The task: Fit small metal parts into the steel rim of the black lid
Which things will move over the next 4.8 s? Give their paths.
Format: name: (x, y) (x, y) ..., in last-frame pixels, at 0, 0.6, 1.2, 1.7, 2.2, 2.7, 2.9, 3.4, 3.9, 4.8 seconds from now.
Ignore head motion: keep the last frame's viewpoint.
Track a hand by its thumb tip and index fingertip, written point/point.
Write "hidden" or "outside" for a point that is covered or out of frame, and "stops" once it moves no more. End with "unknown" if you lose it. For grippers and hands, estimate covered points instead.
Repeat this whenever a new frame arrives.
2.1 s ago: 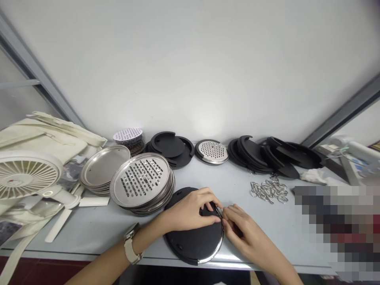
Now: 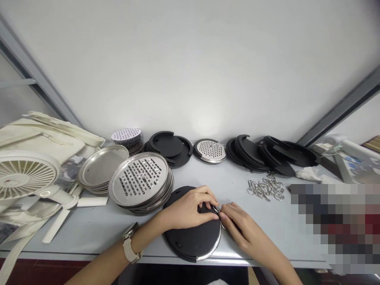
right hand: (220, 214)/(222, 227) (220, 214)/(224, 229) (220, 215)/(225, 230) (219, 214)/(230, 232) (220, 212)/(226, 228) (218, 212)/(221, 226) (221, 213)/(226, 229) (221, 212)/(227, 226) (221, 212)/(230, 225) (220, 214)/(230, 229)

